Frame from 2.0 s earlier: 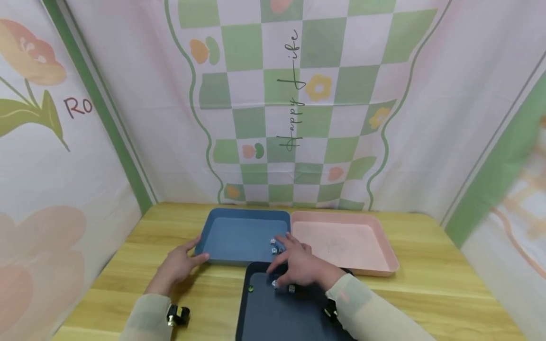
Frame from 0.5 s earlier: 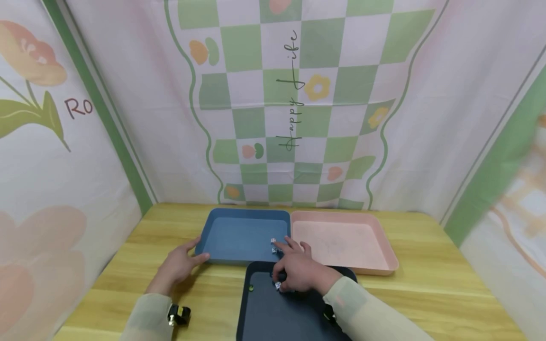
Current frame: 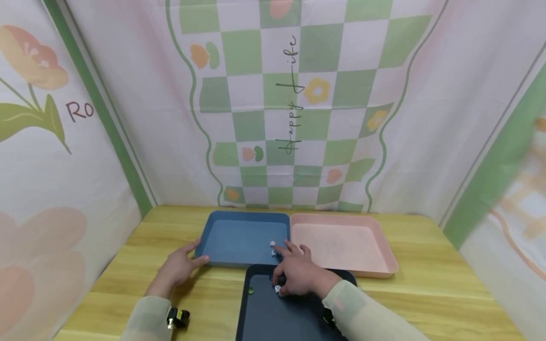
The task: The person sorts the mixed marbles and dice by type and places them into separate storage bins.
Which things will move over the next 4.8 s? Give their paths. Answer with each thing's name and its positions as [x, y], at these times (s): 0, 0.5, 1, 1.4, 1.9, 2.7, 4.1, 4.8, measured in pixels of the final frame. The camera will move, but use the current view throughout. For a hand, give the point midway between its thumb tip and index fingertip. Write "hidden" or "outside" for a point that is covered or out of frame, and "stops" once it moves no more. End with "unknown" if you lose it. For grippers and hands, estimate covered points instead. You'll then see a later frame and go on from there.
white die: [277, 289] [278, 289] [278, 288] [278, 288] [278, 288] [278, 283] [278, 238] [281, 235]

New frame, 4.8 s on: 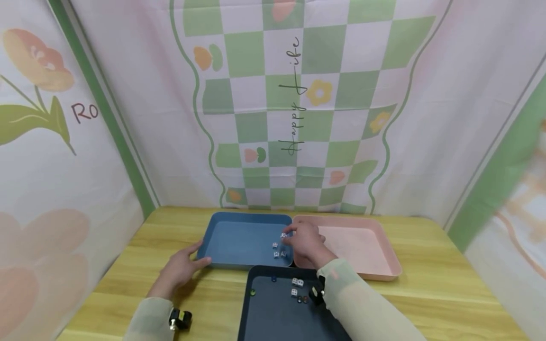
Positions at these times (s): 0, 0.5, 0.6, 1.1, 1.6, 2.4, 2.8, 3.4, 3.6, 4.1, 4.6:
right hand: [293, 237] [295, 230] [296, 228] [299, 224] [295, 220] [298, 251] [299, 270] [305, 284] [305, 286] [306, 291] [304, 294]

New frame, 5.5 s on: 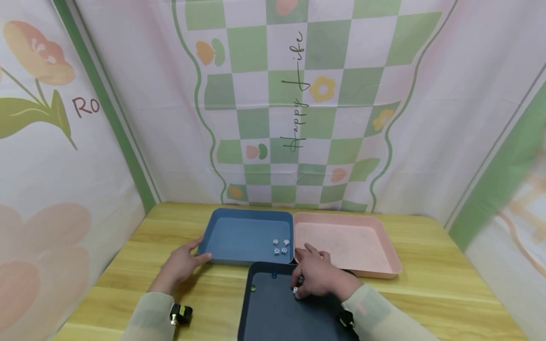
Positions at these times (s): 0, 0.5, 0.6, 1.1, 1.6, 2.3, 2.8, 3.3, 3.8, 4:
white die: [295, 290] [296, 290] [296, 290] [295, 287] [294, 279] [291, 239] [290, 229] [287, 227] [285, 227] [274, 232]
right hand: [306, 293] [306, 294] [306, 293] [305, 288] [303, 279] [302, 239] [300, 228] [296, 226] stops

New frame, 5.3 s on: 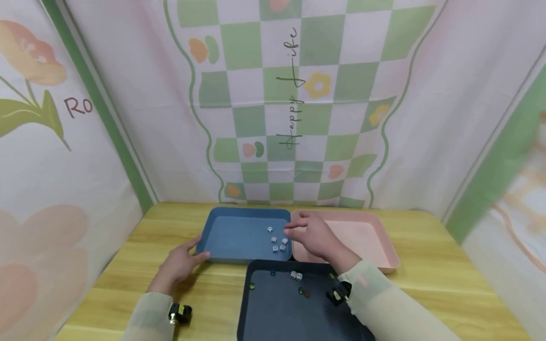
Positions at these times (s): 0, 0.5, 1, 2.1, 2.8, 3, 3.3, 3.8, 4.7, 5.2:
right hand: [297, 230] [302, 241] [300, 259] [308, 280] [305, 283] [303, 282] [301, 283] [301, 283] [304, 283] [301, 274]

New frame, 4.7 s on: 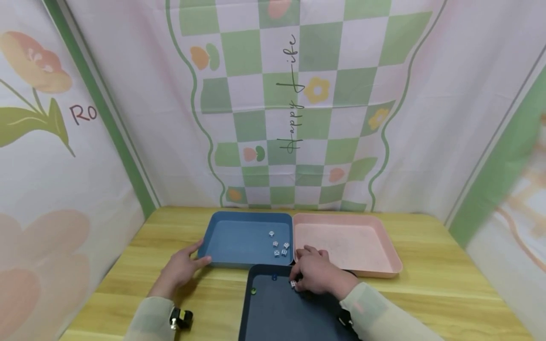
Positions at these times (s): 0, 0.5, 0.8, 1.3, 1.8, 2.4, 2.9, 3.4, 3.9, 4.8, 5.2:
white die: [293, 283] [291, 277] [291, 263] [288, 247] [286, 233] [282, 232] [279, 236] [279, 237] [279, 245] stops
right hand: [305, 287] [303, 278] [303, 265] [298, 248] [296, 233] [293, 233] [290, 236] [289, 240] [289, 234] [288, 249] [298, 266]

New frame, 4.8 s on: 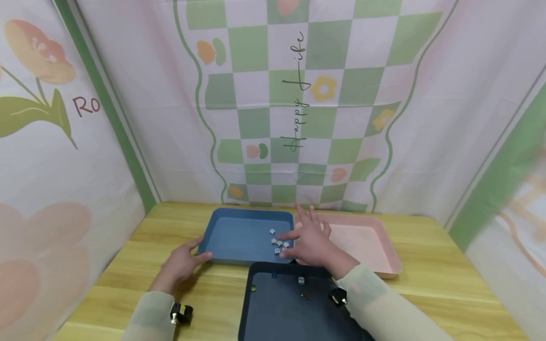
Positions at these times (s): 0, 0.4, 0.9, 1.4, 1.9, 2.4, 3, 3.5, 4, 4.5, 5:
white die: [301, 280] [301, 280] [301, 280] [301, 280] [301, 280] [299, 280] [298, 281] [297, 281] [297, 281] [298, 281] [291, 276]
right hand: [290, 247] [299, 264] [306, 273] [313, 280] [313, 280] [309, 281] [308, 282] [307, 284] [308, 283] [307, 283] [301, 277]

